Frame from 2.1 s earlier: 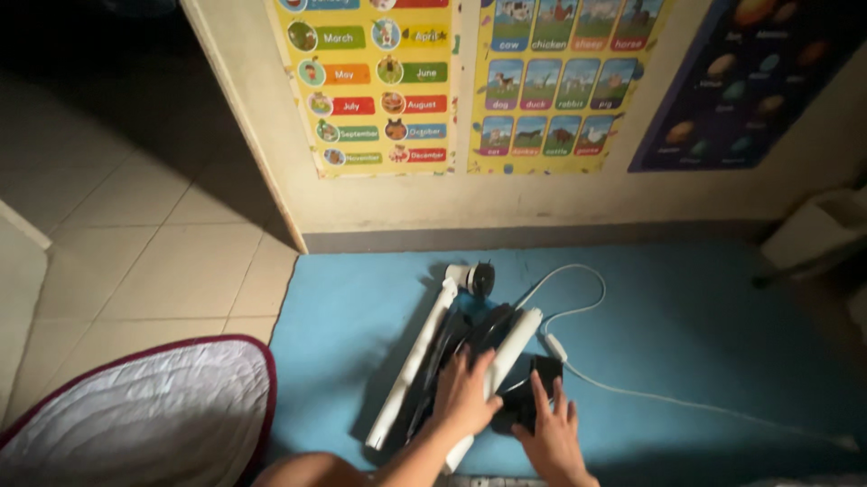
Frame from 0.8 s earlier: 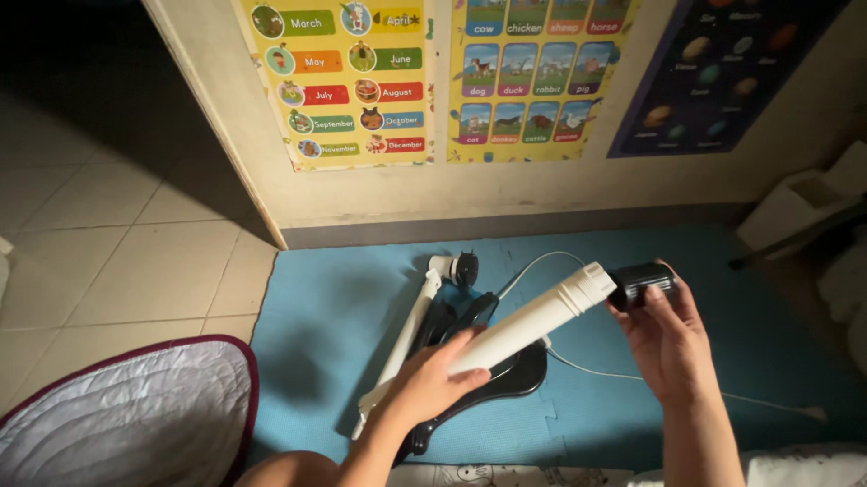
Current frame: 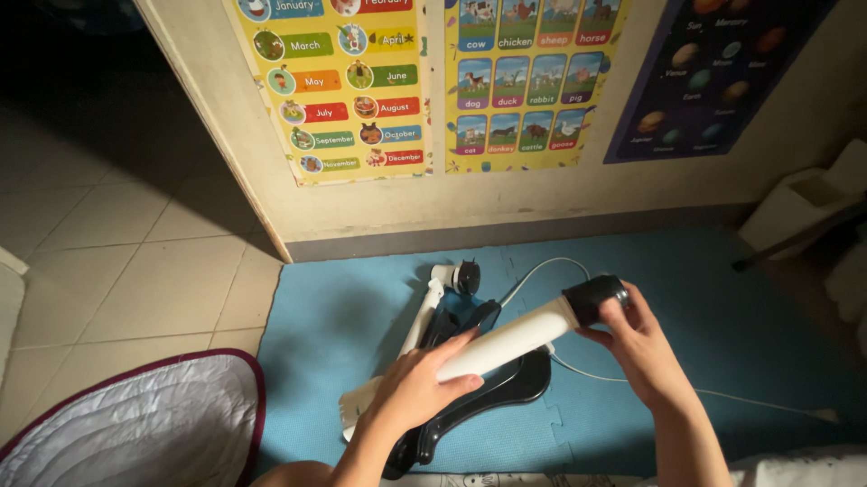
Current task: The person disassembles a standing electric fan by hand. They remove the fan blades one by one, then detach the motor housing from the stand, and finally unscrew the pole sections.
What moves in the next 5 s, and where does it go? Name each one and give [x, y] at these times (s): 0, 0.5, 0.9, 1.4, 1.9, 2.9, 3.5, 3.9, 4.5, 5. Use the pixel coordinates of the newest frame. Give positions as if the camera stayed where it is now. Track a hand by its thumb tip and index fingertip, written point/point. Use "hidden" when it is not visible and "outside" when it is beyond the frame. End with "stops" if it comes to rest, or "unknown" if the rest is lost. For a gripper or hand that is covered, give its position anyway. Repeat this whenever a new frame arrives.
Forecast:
white fan pole with wide socket end: [471, 357] [462, 355] [464, 355] [461, 367] [466, 365] [464, 361] [461, 363] [457, 360] [467, 375] [458, 359]
black pole collar cap: [595, 299] [586, 300] [587, 298] [588, 303] [595, 304] [603, 310] [596, 309] [587, 304] [605, 318] [606, 312]
left hand: [477, 383]/[473, 329] [471, 380]/[467, 322] [474, 381]/[469, 325] [472, 389]/[471, 341] [475, 389]/[471, 340] [478, 386]/[474, 331] [477, 385]/[471, 330] [473, 383]/[466, 328] [487, 395]/[482, 345] [477, 382]/[471, 329]
right hand: [605, 301]/[604, 276] [626, 295]/[600, 273] [603, 298]/[595, 276] [611, 308]/[600, 274] [614, 304]/[603, 272] [621, 306]/[616, 277] [605, 303]/[616, 281] [607, 301]/[601, 282] [604, 300]/[615, 288] [612, 293]/[607, 290]

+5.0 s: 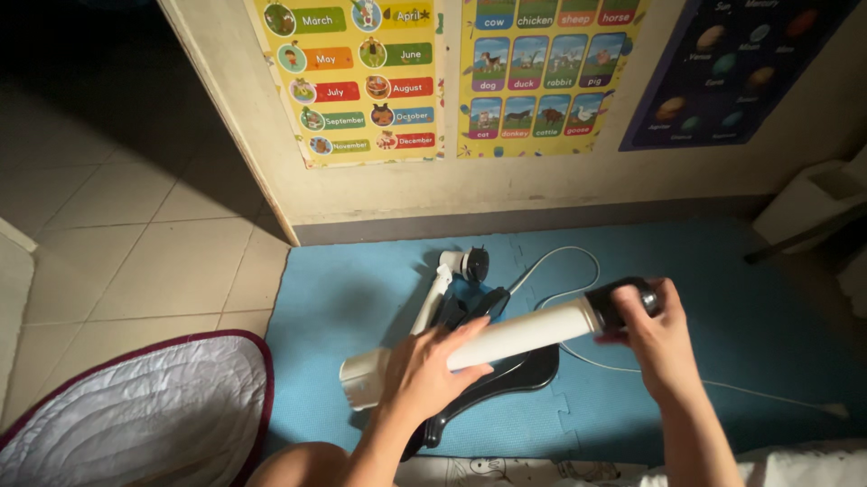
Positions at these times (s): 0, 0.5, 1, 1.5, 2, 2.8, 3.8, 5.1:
white fan pole with wide socket end: [470, 348] [470, 348] [467, 346] [465, 343] [464, 341] [459, 339] [455, 335] [464, 340]
black pole collar cap: [620, 304] [617, 308] [613, 304] [613, 302] [611, 299] [601, 292] [595, 286] [604, 299]
left hand: [488, 372]/[484, 318] [483, 371]/[483, 316] [481, 370]/[482, 316] [480, 370]/[481, 315] [478, 366]/[478, 312] [476, 362]/[472, 307] [475, 359]/[470, 305] [483, 363]/[481, 309]
right hand: [628, 286]/[621, 282] [646, 291]/[623, 270] [643, 296]/[635, 267] [639, 303]/[631, 271] [654, 286]/[631, 273] [634, 294]/[643, 257] [622, 302]/[620, 268] [628, 297]/[631, 262]

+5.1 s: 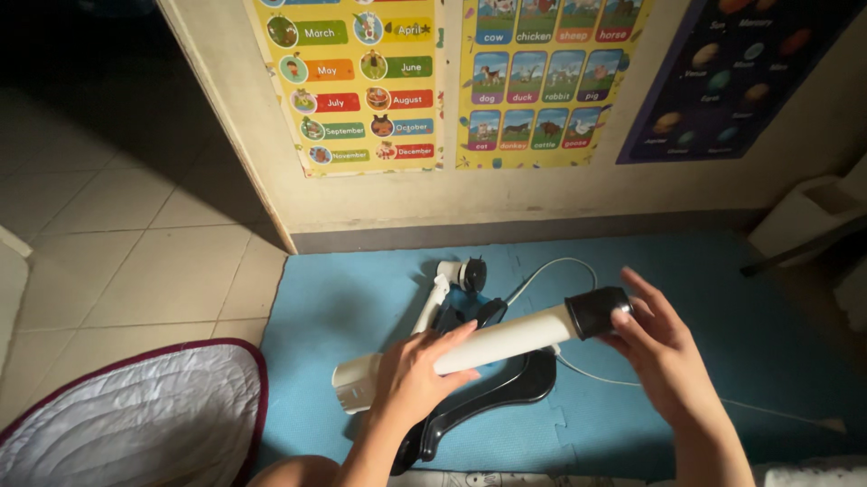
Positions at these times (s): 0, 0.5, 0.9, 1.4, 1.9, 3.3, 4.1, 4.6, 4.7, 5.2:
white fan pole with wide socket end: [458, 353] [461, 353] [463, 351] [467, 348] [472, 337] [489, 332] [486, 331] [481, 329] [478, 331] [479, 347]
black pole collar cap: [597, 311] [597, 312] [601, 313] [601, 314] [608, 304] [614, 293] [611, 295] [608, 292] [604, 295] [601, 292]
left hand: [476, 376]/[475, 322] [478, 377]/[477, 323] [480, 374]/[480, 319] [483, 370]/[485, 318] [489, 360]/[488, 309] [499, 356]/[494, 306] [502, 356]/[498, 308] [498, 354]/[494, 305] [497, 354]/[493, 306] [491, 368]/[493, 332]
right hand: [621, 310]/[624, 274] [630, 299]/[619, 281] [619, 308]/[618, 277] [611, 315]/[615, 280] [613, 309]/[616, 277] [627, 303]/[627, 263] [619, 283]/[616, 280] [613, 282]/[614, 277] [609, 282]/[613, 280] [614, 297]/[607, 264]

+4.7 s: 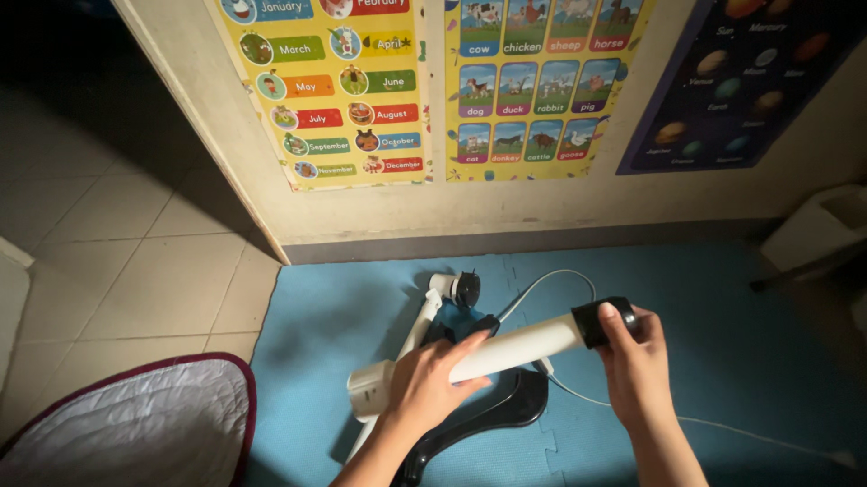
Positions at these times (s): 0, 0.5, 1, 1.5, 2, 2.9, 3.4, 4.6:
white fan pole with wide socket end: [469, 360] [469, 378] [461, 375] [463, 366] [476, 378] [476, 368] [485, 367] [603, 307]
black pole collar cap: [604, 322] [598, 324] [588, 327] [592, 324] [608, 340] [608, 332] [620, 331] [672, 196]
curved black fan base leg: [485, 417] [485, 417] [485, 417] [485, 417] [485, 417] [485, 417] [485, 417] [468, 431]
left hand: [488, 386]/[485, 333] [481, 402]/[485, 360] [478, 401]/[477, 354] [482, 392]/[480, 339] [489, 401]/[492, 357] [495, 388]/[495, 340] [503, 387]/[504, 337] [503, 437]/[500, 397]
right hand: [609, 311]/[615, 304] [612, 331]/[606, 292] [601, 325]/[597, 298] [604, 315]/[600, 298] [620, 336]/[610, 306] [618, 315]/[617, 307] [635, 309]/[633, 302] [558, 345]/[572, 321]

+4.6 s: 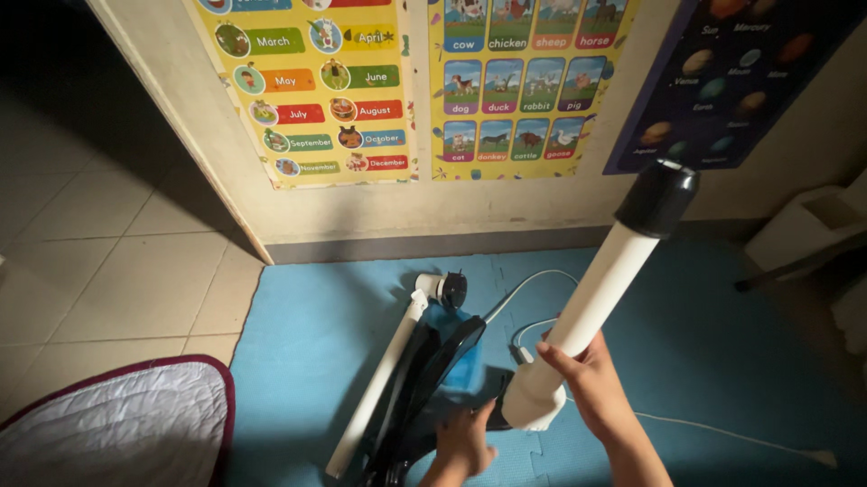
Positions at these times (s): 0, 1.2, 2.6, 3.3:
white fan pole with wide socket end: [588, 308] [705, 268] [697, 275] [701, 279]
black pole collar cap: [657, 199] [828, 130] [814, 128] [816, 129]
curved black fan base leg: [454, 433] [478, 407] [478, 412] [475, 417]
left hand: [489, 439]/[487, 399] [508, 423]/[494, 392] stops
right hand: [543, 347]/[557, 323] [646, 297]/[679, 285] [632, 296]/[667, 287] [640, 294]/[672, 285]

